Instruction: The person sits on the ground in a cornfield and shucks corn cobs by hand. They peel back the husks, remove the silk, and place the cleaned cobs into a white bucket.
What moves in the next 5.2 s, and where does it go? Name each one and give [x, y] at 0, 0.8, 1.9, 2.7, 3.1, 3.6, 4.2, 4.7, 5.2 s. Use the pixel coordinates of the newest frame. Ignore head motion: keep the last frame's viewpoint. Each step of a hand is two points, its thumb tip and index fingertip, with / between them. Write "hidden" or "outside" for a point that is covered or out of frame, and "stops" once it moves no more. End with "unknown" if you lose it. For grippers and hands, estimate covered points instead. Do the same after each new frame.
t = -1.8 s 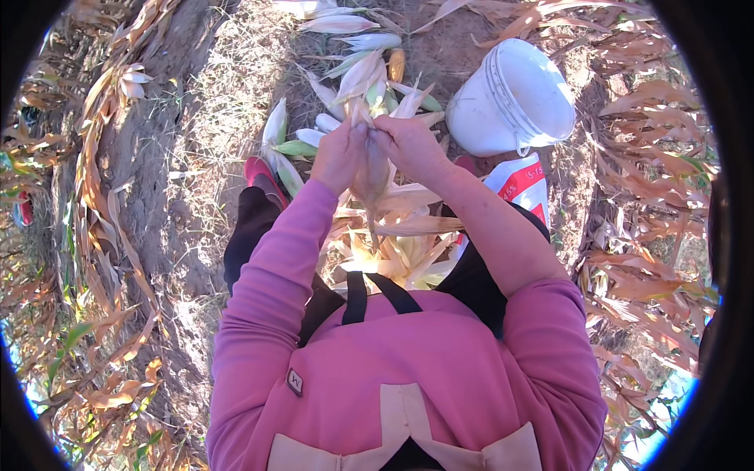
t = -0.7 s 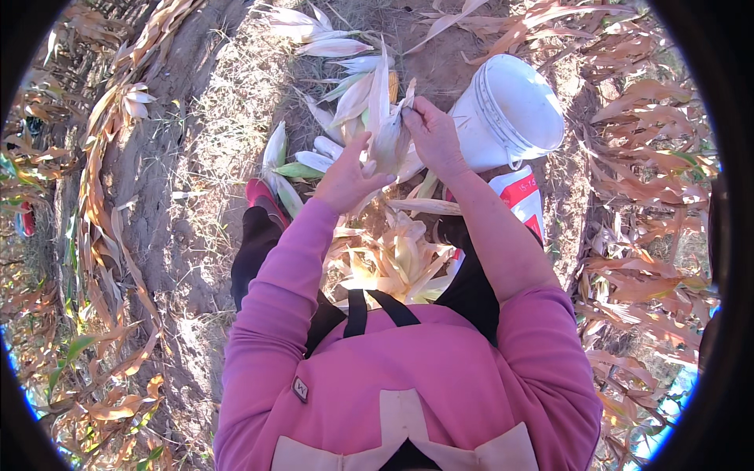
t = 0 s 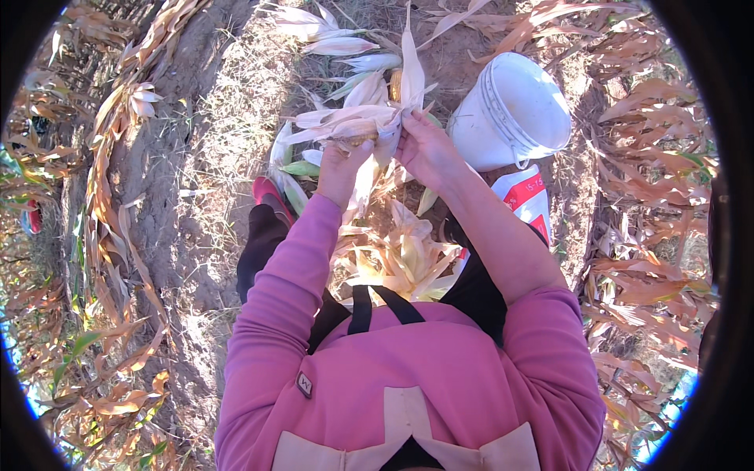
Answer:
large yellow corn cob: [371, 135] [367, 163] [376, 148] [331, 138] [340, 142] [311, 153] [472, 91] hidden hidden
pale bunch of corn husks: [371, 125] [384, 222] [393, 158] [387, 166] [377, 182] [376, 171] [376, 171] [376, 171] [357, 177]
left hand: [372, 143]/[364, 124] [373, 148]/[367, 129] [389, 161]/[369, 131] [298, 119]/[311, 123] [300, 120]/[315, 125] [268, 122]/[288, 123] [382, 173]/[374, 181] [271, 126]/[246, 106] [270, 148]/[263, 136]
right hand: [405, 111]/[393, 109] [391, 136]/[387, 134] [400, 122]/[389, 129] [420, 134]/[424, 107] [383, 180]/[381, 163] [395, 260]/[387, 246] [482, 92]/[471, 91] [448, 154]/[454, 140] [385, 193]/[390, 176]

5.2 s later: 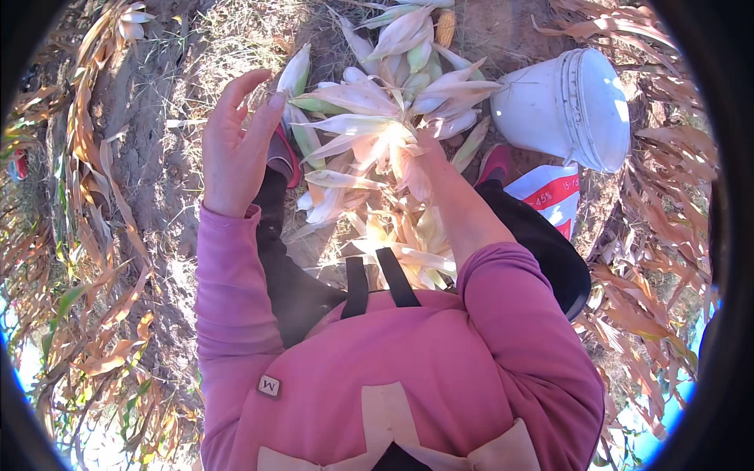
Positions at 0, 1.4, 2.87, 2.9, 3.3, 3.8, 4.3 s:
plump yellow corn cob: hidden hidden [452, 159] [449, 154] [457, 128] [480, 128] [486, 125]
tan bunch of corn husks: hidden hidden [447, 160] [445, 156] [453, 127] [473, 124] [471, 116]
left hand: [278, 97]/[267, 75] [265, 172]/[260, 137] [452, 178]/[442, 142] [452, 179]/[441, 143] [449, 168]/[440, 126] [462, 157]/[465, 121] [451, 122]/[455, 108]
right hand: [406, 147]/[414, 127] [358, 204]/[357, 200] [510, 114]/[489, 108] [510, 113]/[489, 107] [515, 100]/[490, 90] [538, 87]/[520, 84] [533, 84]/[522, 81]

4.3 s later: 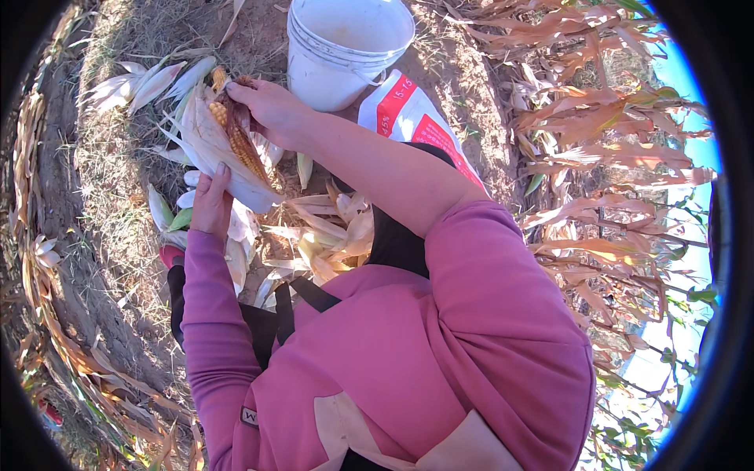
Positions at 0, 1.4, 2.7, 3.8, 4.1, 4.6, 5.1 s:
plump yellow corn cob: [238, 144] [248, 135] [228, 120] [211, 145] [222, 143] [220, 156] [246, 96]
tan bunch of corn husks: [222, 151] [242, 148] [237, 130] [251, 171] [225, 160] [232, 173] [246, 168]
left hand: [219, 166]/[221, 151] [214, 128]/[240, 121] [238, 137]/[234, 122] [178, 146]/[196, 125] [182, 141]/[198, 123] [176, 146]/[196, 133] [161, 159]/[175, 161]
right hand: [230, 88]/[223, 96] [238, 82]/[228, 92] [258, 67]/[233, 74] [236, 179]/[236, 145] [227, 178]/[238, 147] [231, 187]/[237, 155] [230, 98]/[234, 97]

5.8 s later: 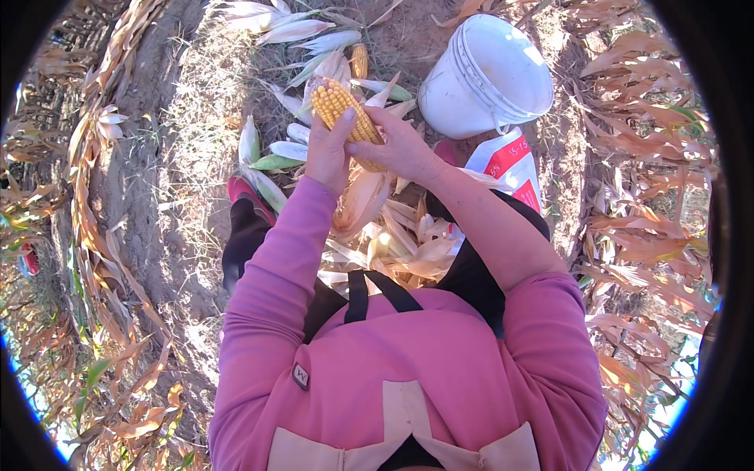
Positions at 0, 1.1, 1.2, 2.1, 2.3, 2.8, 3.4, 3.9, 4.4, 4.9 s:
plump yellow corn cob: [349, 124] [293, 129] [306, 131] [461, 79] [490, 74] hidden hidden hidden hidden hidden
black-tipped corn cob: hidden [369, 114] [369, 114] [369, 114] [369, 114] [369, 114] [325, 107] [331, 156] [338, 157] [334, 152]
tan bunch of corn husks: [365, 194] [396, 245] stops
left hand: [348, 109]/[342, 93] [258, 103]/[281, 103] [267, 105]/[295, 103] [297, 114]/[314, 111] [279, 119]/[301, 115] [239, 149]/[264, 141] [265, 136]/[276, 129] [271, 113]/[294, 106] [323, 122]/[339, 114] [329, 134]/[328, 123]
right hand: [349, 153]/[361, 111] [367, 230]/[361, 198] [351, 161]/[348, 137] [448, 101]/[446, 103] [426, 153]/[433, 157] [347, 139]/[353, 148] [336, 144]/[336, 148] [375, 196]/[372, 173] [336, 142]/[334, 133] [339, 132]/[347, 130]

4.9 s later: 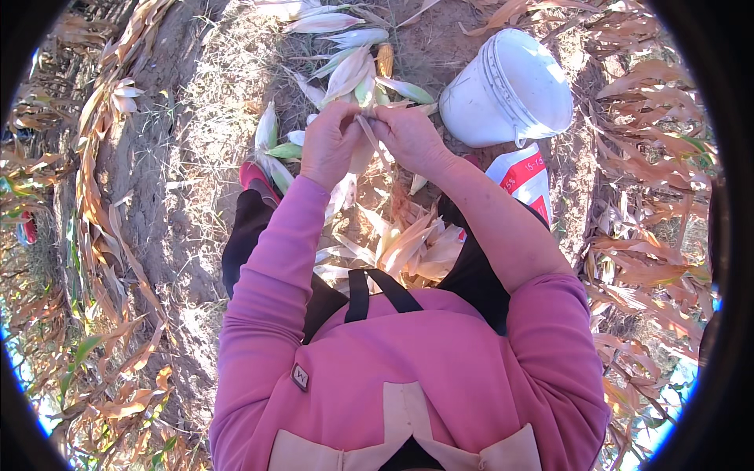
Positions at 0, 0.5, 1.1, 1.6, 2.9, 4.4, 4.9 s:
black-tipped corn cob: [362, 144] [388, 125] [367, 84] [323, 100] [454, 53] [359, 112] [339, 103]
left hand: [358, 125]/[359, 114] [376, 133]/[381, 126] [282, 97]/[290, 92] [237, 102]/[242, 98] [290, 117]/[291, 116] [375, 140]/[367, 108] [346, 124]/[337, 90]
right hand: [370, 124]/[376, 123] [404, 93]/[407, 99] [490, 74]/[483, 72] [473, 91]/[470, 96] [475, 54]/[457, 48] [392, 109]/[389, 103] [388, 164]/[387, 159]

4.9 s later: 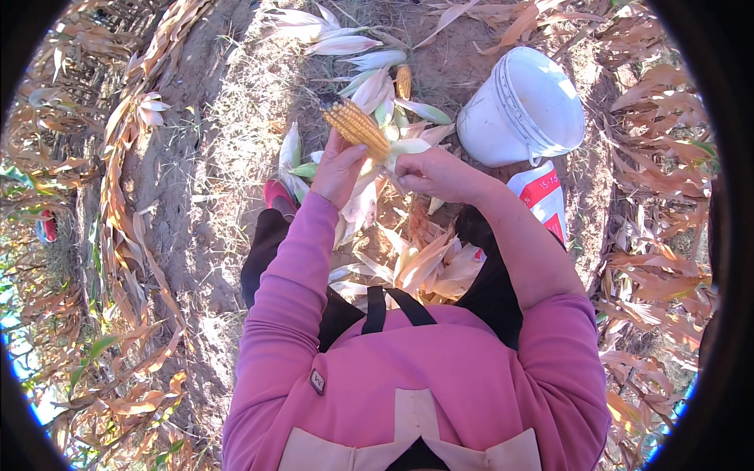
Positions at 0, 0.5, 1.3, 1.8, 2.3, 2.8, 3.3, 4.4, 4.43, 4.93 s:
black-tipped corn cob: [357, 127] [375, 140] [361, 138] [330, 121] [321, 138] [371, 173] [373, 157] [384, 170] stops
small green unhusked corn ear: [442, 183] [442, 183] [442, 183] [442, 183] [442, 183] [441, 168] [406, 117] [469, 145] [474, 131] [488, 154]
left hand: [364, 147]/[355, 114] [378, 157]/[378, 131] [367, 146]/[363, 122] [346, 130]/[335, 115] [340, 151]/[324, 128] [384, 192]/[375, 160] [386, 172]/[370, 150] [394, 172]/[393, 151] [393, 173]/[392, 154] [390, 167]/[395, 156]
right hand: [404, 185]/[402, 180] [397, 165]/[394, 127] [397, 169]/[399, 139] [432, 133]/[434, 120] [469, 179]/[480, 180] [435, 191]/[443, 195] [432, 165]/[444, 123] [464, 197]/[467, 162] [463, 190]/[467, 154] [464, 200]/[463, 164]

